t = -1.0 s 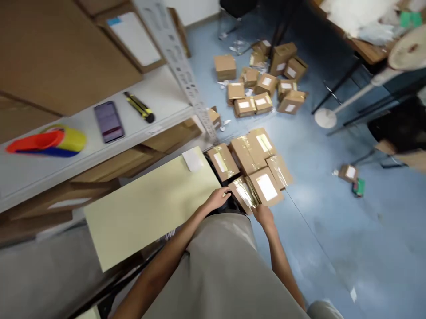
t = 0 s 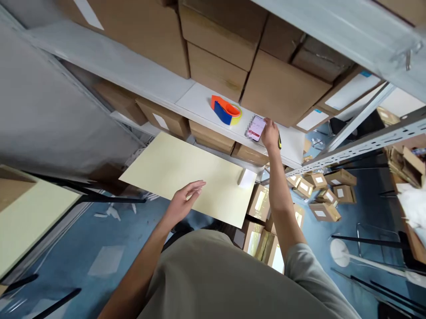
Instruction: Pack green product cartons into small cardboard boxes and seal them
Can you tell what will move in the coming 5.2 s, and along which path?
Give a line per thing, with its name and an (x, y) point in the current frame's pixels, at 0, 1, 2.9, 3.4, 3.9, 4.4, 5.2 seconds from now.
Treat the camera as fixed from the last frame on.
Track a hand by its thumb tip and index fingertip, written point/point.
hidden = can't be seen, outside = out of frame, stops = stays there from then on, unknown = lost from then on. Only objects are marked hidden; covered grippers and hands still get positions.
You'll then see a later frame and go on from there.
green and pink product carton: hidden outside outside outside outside outside (190, 297)
left hand: (202, 190)/(205, 184) outside unknown
right hand: (267, 128)/(263, 120) outside outside outside unknown

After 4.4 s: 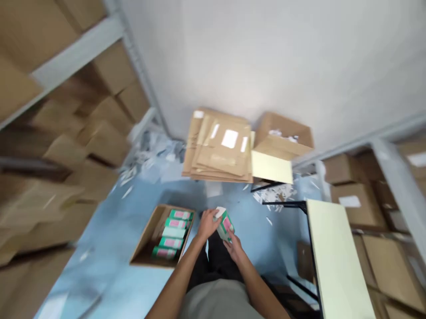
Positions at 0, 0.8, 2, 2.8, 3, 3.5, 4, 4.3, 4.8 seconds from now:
green and pink product carton: (224, 224) outside (404, 296) (408, 278) (407, 279) (401, 277) (392, 278) (384, 273) (386, 273)
left hand: (225, 217)/(222, 212) outside (421, 300)/(404, 284) (405, 286)/(387, 265) (398, 276)/(382, 261) (389, 281)/(376, 258) (366, 263)/(361, 259) (361, 261)/(356, 257) (366, 265)/(359, 260)
right hand: (228, 229)/(227, 232) outside (410, 315)/(387, 301) (424, 290)/(422, 294) (425, 282)/outside outside/(416, 281) outside/(415, 284) (416, 278)/(404, 274) (413, 277)/(406, 275)

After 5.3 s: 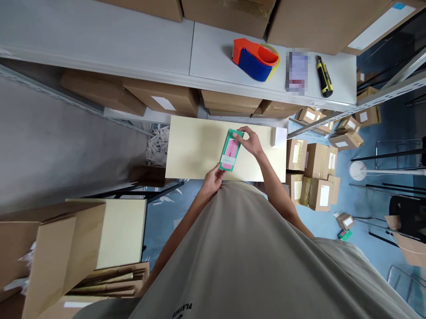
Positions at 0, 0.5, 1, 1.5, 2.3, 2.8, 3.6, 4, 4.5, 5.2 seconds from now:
green and pink product carton: (231, 150) (229, 147) (225, 145) (226, 147) (221, 143) (220, 146) (198, 153) (183, 141) (178, 135) (182, 135)
left hand: (220, 162)/(219, 162) (216, 160)/(217, 161) (216, 159)/(214, 160) (218, 161)/(214, 161) (209, 150)/(217, 153) (215, 154)/(214, 151) (189, 137)/(178, 130) (169, 149)/(164, 151) (177, 161)/(174, 161) (155, 274)/(160, 271)
right hand: (233, 133)/(237, 133) (235, 127)/(232, 125) (229, 128)/(226, 126) (229, 129)/(228, 129) (226, 144)/(218, 142) (222, 155)/(214, 148) (207, 145)/(207, 160) (187, 126)/(192, 128) (174, 131)/(182, 124) (164, 239)/(164, 225)

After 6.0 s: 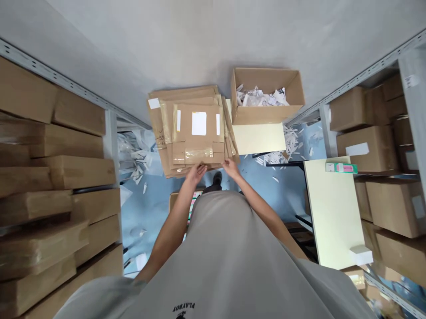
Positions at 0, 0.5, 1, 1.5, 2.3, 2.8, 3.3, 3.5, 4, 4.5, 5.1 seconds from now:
foldable cardboard box with white labels: (198, 133) (192, 130) (198, 89) (331, 149) (373, 224) (385, 220) (396, 217) (404, 219) (401, 225) (406, 227) (399, 225)
left hand: (201, 163)/(200, 163) (198, 159)/(198, 162) (189, 137)/(190, 135) (290, 151)/(287, 150) (353, 194)/(353, 187) (356, 195)/(355, 188) (358, 198)/(354, 191) (369, 200)/(364, 193) (367, 204)/(363, 193) (364, 202)/(377, 191) (370, 200)/(363, 197)
right hand: (220, 163)/(221, 161) (216, 158)/(218, 162) (222, 158)/(224, 162) (364, 223)/(357, 219) (360, 247)/(354, 247) (376, 242)/(359, 233) (380, 234)/(366, 232) (378, 231)/(366, 231) (384, 240)/(373, 235) (383, 237)/(389, 237) (385, 237)/(372, 234)

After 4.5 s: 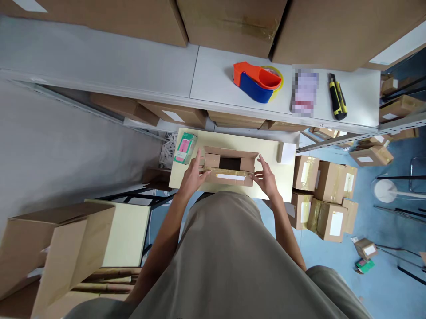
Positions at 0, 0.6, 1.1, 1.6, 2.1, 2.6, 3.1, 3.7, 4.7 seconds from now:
foldable cardboard box with white labels: (230, 167) (228, 171) (227, 172) (228, 160) stops
orange and blue tape dispenser: (258, 82) (258, 82) (258, 82) (258, 82) (258, 82) (254, 81) (231, 156) (218, 174) (214, 175)
left hand: (209, 171)/(202, 150) (208, 165)/(208, 163) (205, 166)/(213, 164) (210, 152)/(211, 152) (214, 144)/(208, 139) (239, 111)/(239, 106) (219, 171)/(220, 169) (205, 167)/(205, 155) (203, 164)/(204, 165)
right hand: (249, 173)/(257, 155) (251, 170)/(251, 170) (250, 167)/(241, 165) unknown

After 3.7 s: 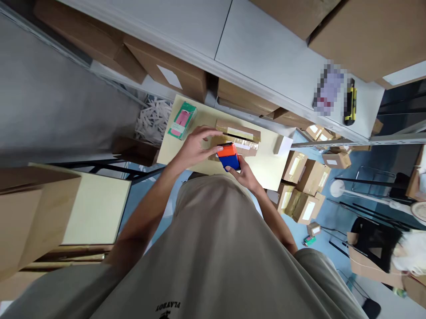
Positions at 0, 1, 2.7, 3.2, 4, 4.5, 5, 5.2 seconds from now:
orange and blue tape dispenser: (228, 157) (227, 157) (239, 139) (272, 148) (267, 150) (265, 139) (283, 54) (277, 60)
left hand: (223, 147)/(221, 134) (219, 143)/(215, 144) (215, 134)/(211, 134) (213, 134)/(212, 134) (215, 134)/(212, 134) (266, 156)/(275, 140) unknown
right hand: (225, 166)/(228, 159) (225, 168)/(229, 160) (230, 143)/(240, 145) (266, 152)/(276, 155) (259, 152)/(261, 149) (270, 149)/(270, 148) (298, 65)/(292, 62) (290, 66)/(285, 61)

